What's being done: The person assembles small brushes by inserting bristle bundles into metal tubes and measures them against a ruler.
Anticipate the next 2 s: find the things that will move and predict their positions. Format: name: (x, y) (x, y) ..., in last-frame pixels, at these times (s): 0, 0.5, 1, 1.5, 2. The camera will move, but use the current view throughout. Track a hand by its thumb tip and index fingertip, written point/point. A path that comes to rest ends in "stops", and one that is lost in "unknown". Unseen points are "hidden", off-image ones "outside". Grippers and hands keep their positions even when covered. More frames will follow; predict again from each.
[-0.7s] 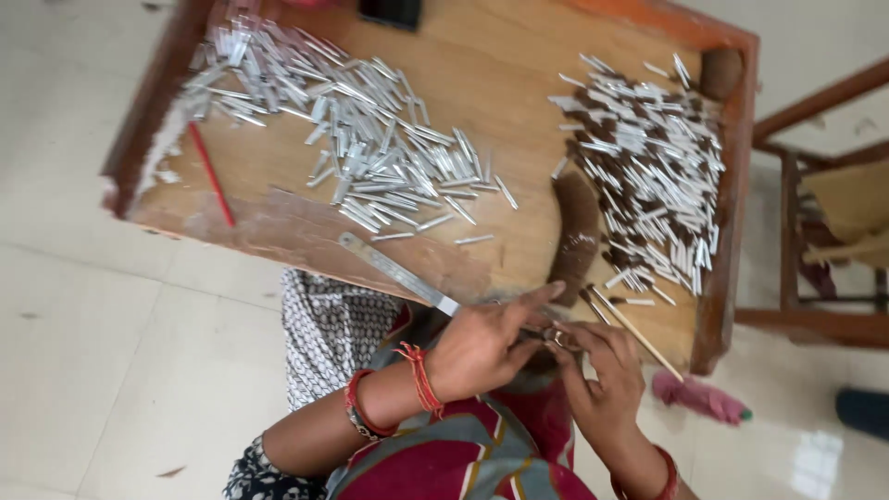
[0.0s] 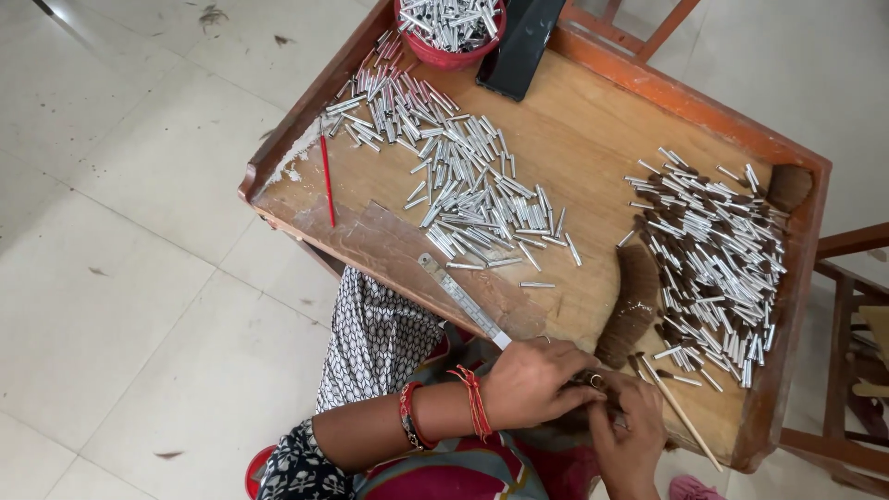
small metal tube with bristles: hidden hidden (589, 361) (593, 361) (595, 400)
left hand: (594, 400)/(589, 369) (595, 392)/(579, 372) (577, 383)/(583, 369) (587, 389)/(587, 370) (582, 392)/(590, 408)
right hand: (599, 400)/(607, 377) (597, 400)/(602, 379) (596, 386)/(599, 364) (607, 380)/(608, 373) (609, 409)/(607, 400)

